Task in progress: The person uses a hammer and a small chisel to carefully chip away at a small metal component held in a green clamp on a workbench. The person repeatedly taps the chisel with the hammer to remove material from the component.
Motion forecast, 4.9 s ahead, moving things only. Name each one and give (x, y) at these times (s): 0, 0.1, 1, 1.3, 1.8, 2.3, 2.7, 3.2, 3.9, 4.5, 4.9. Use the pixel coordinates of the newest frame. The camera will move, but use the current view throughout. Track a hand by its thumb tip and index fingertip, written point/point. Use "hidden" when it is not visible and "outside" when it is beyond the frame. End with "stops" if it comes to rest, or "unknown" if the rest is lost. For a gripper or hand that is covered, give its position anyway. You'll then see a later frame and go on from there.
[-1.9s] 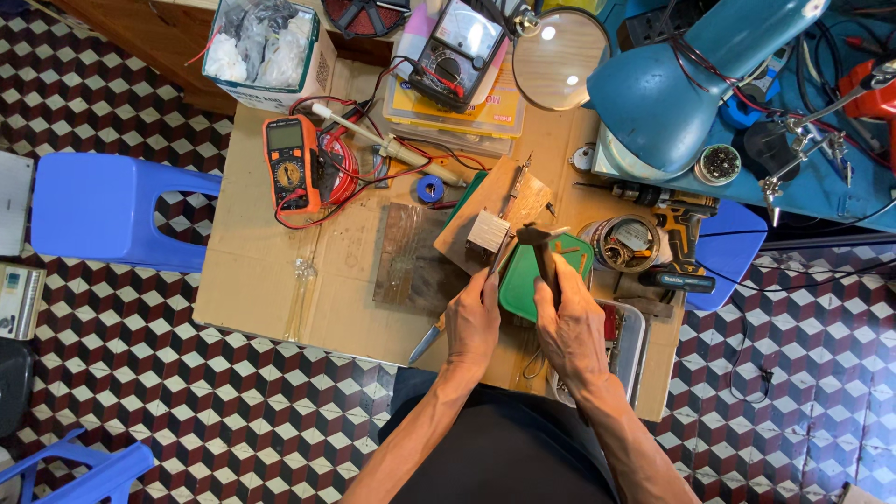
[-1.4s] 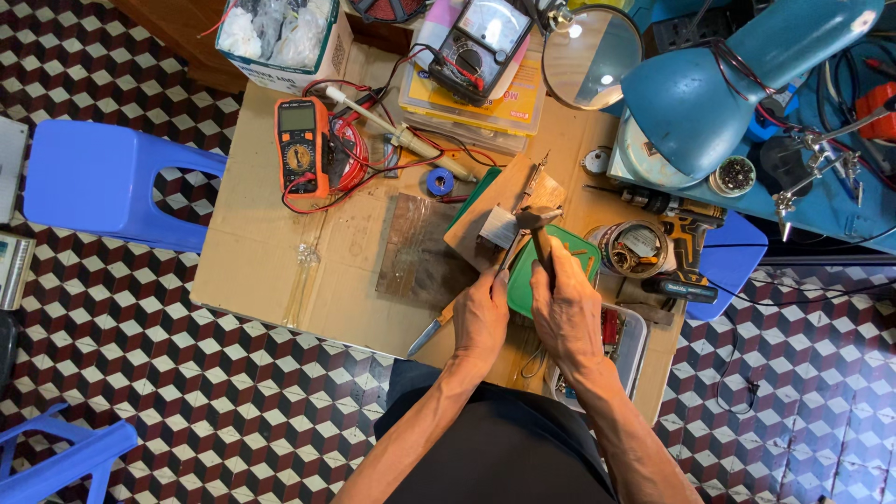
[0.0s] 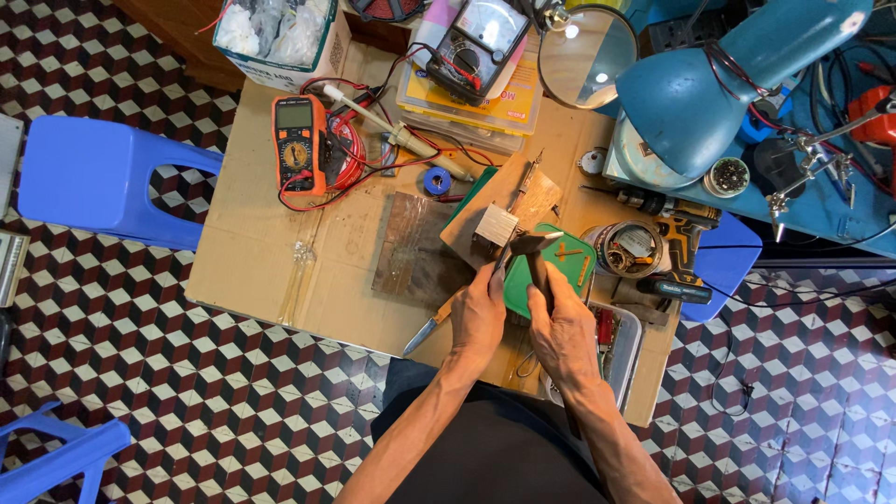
hammer with dark wooden handle: (540, 277) (548, 277) (572, 288) (576, 298) (562, 297) (553, 292) (539, 288) (539, 286) (549, 289) (574, 289) (560, 283)
left hand: (500, 273)/(502, 266) (499, 273)/(501, 268) (500, 276)/(497, 276) (499, 274)/(490, 283) (502, 274)/(494, 290) stops
right hand: (534, 290)/(541, 260) (536, 288)/(545, 259) (560, 301)/(571, 275) (565, 307)/(576, 286) (554, 309)/(561, 284) (545, 302)/(555, 278) (532, 299)/(542, 273) (537, 295)/(543, 272) (543, 299)/(548, 279) (565, 298)/(572, 281) (551, 293)/(561, 268)

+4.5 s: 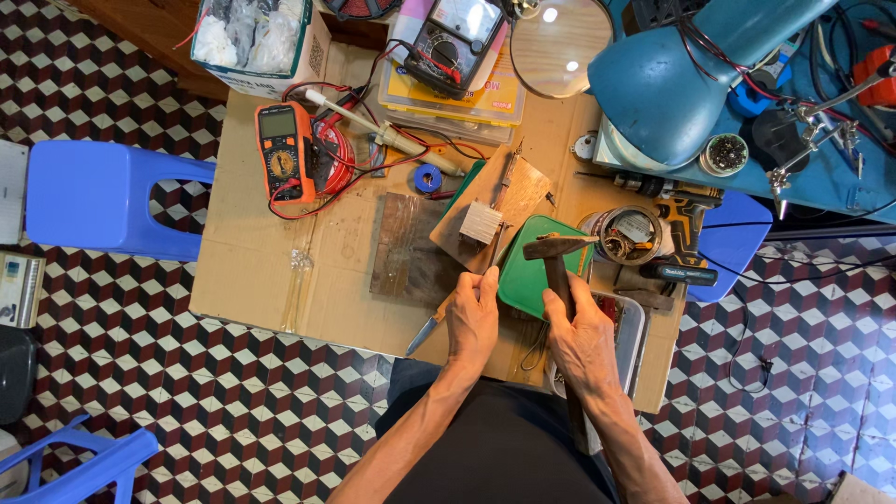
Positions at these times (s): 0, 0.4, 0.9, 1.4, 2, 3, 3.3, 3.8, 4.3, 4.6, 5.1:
hammer with dark wooden handle: (559, 283) (544, 278) (523, 270) (534, 261) (530, 264) (540, 258) (568, 282) (591, 320) (599, 320) (592, 304) (542, 267)
thin metal chisel: (493, 251) (493, 251) (492, 253) (491, 250) (492, 251) (485, 244) (367, 259) (389, 271) stops
left hand: (493, 273)/(486, 290) (491, 268)/(485, 286) (491, 270)/(497, 279) (490, 268)/(499, 279) (490, 270)/(498, 281) (479, 263)/(489, 276) (371, 280)/(366, 289) (500, 260)/(461, 216) (464, 227)/(461, 215) (496, 249)/(470, 210) (497, 240)/(476, 208)
right hand: (549, 294)/(557, 274) (535, 289)/(545, 262) (518, 284)/(525, 254) (529, 278)/(538, 246) (522, 279)/(531, 246) (532, 270)/(544, 241) (561, 293)/(574, 268) (584, 332)/(597, 307) (591, 330)/(605, 306) (581, 317)/(594, 290) (540, 282)/(554, 241)

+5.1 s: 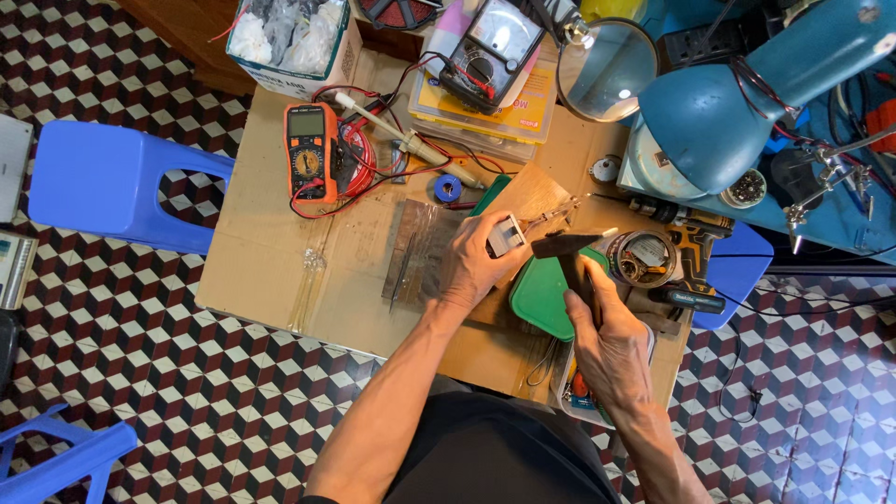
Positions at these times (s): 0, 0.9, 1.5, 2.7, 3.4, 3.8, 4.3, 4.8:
hammer with dark wooden handle: (575, 280) (544, 251) (553, 246) (541, 247) (595, 278) (589, 289) (572, 294) (548, 268)
small metal transformer with copper prongs: (505, 237) (499, 236) (500, 233) (499, 234) (502, 243) (532, 245) (529, 242) (523, 237)
left hand: (523, 250)/(505, 216) (514, 250)/(505, 213) (515, 248)/(504, 212) (521, 248)/(505, 211) (514, 233)/(505, 229) (525, 235)/(521, 232) (512, 244)/(538, 222) (520, 256)/(522, 218)
right hand: (572, 295)/(589, 256) (543, 266)/(552, 221) (548, 266)/(559, 220) (541, 268)/(548, 221) (585, 294)/(608, 256) (575, 304)/(608, 271) (553, 313)/(595, 285) (534, 286)/(567, 251)

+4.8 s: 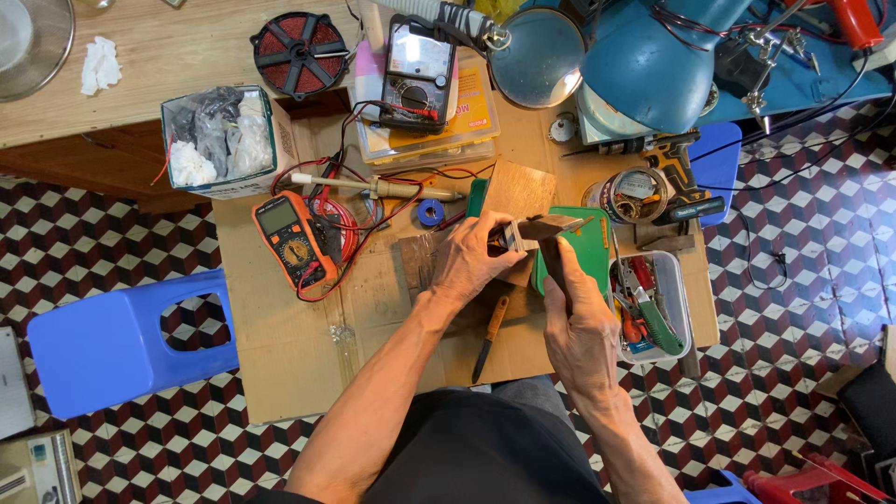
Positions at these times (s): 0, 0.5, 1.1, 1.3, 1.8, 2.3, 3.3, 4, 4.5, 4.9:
hammer with dark wooden handle: (554, 265) (542, 264) (541, 262) (531, 265) (562, 285) (557, 283) (581, 257) (592, 249) (592, 243) (567, 255)
left hand: (520, 257)/(504, 221) (518, 254)/(504, 223) (514, 254)/(499, 225) (515, 253)/(498, 223) (509, 252)/(499, 216) (509, 257)/(499, 218) (498, 255)/(499, 221) (496, 256)/(501, 218) (501, 259)/(501, 220) (505, 262)/(503, 223)
right hand: (551, 286)/(564, 242) (535, 284)/(544, 239) (534, 283)/(547, 242) (530, 281)/(539, 240) (554, 302)/(575, 265) (549, 301)/(568, 262) (574, 270)/(590, 240) (586, 261)/(599, 233) (585, 256)/(598, 226) (563, 272)/(570, 233)

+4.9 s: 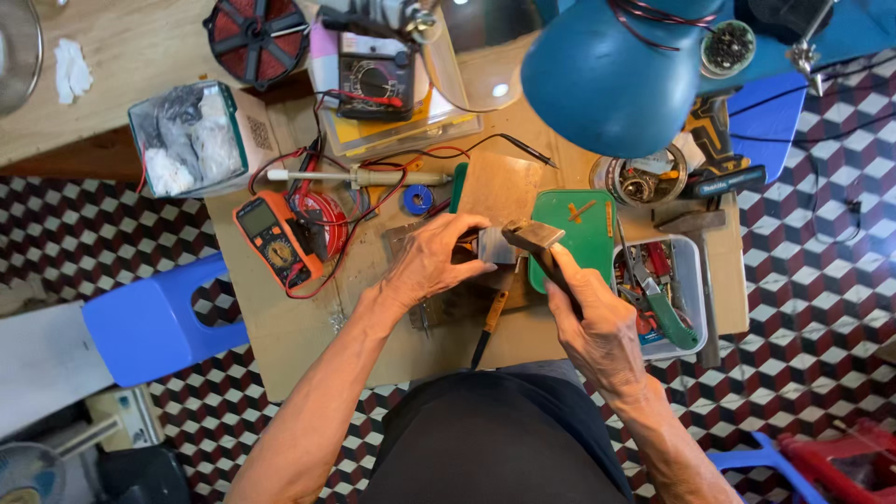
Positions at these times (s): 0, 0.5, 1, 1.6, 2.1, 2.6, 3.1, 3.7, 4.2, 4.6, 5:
hammer with dark wooden handle: (553, 269) (542, 273) (526, 277) (524, 271) (533, 276) (527, 269) (523, 273) (577, 278) (527, 291) (519, 278) (542, 293)
left hand: (488, 269)/(483, 224) (484, 271)/(483, 231) (482, 265)/(487, 232) (479, 263)/(489, 232) (478, 260)/(488, 231) (480, 257)/(485, 233) (478, 264)/(490, 234) (473, 275)/(484, 237) (495, 280)/(470, 230) (491, 274)/(475, 242) (486, 269)/(474, 237)
right hand: (550, 287)/(555, 244) (547, 292)/(540, 251) (536, 298)/(523, 260) (543, 291)/(517, 251) (539, 288)/(520, 251) (539, 290)/(520, 250) (535, 285)/(520, 244) (572, 303)/(588, 252) (524, 322)/(539, 270) (514, 309)/(526, 260) (538, 323)/(556, 276)

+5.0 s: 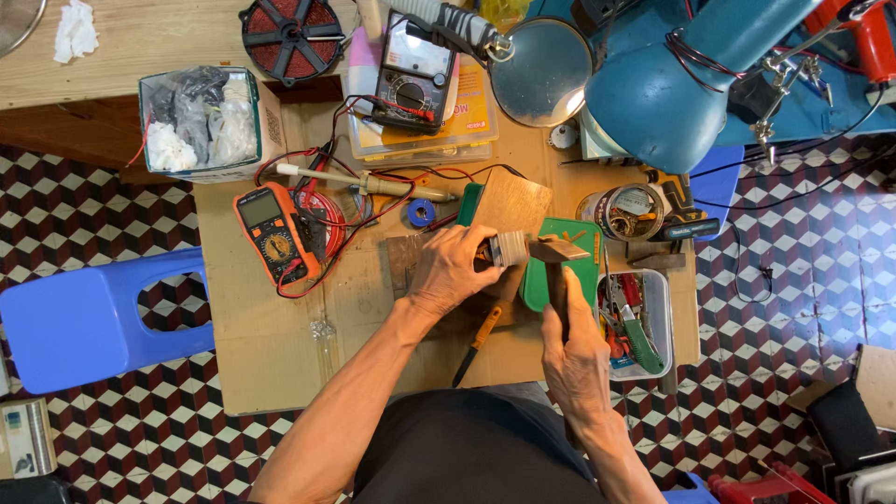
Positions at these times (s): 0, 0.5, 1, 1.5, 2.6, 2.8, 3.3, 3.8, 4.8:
hammer with dark wooden handle: (557, 284) (576, 282) (546, 275) (536, 265) (528, 268) (532, 272) stops
right hand: (551, 311)/(571, 270) (559, 310)/(585, 271) (536, 293)/(553, 249) (535, 287)/(546, 243) (529, 287)/(538, 250) (531, 290)/(538, 255) (531, 294)/(539, 260) (526, 295)/(534, 261) (532, 299)/(536, 267)

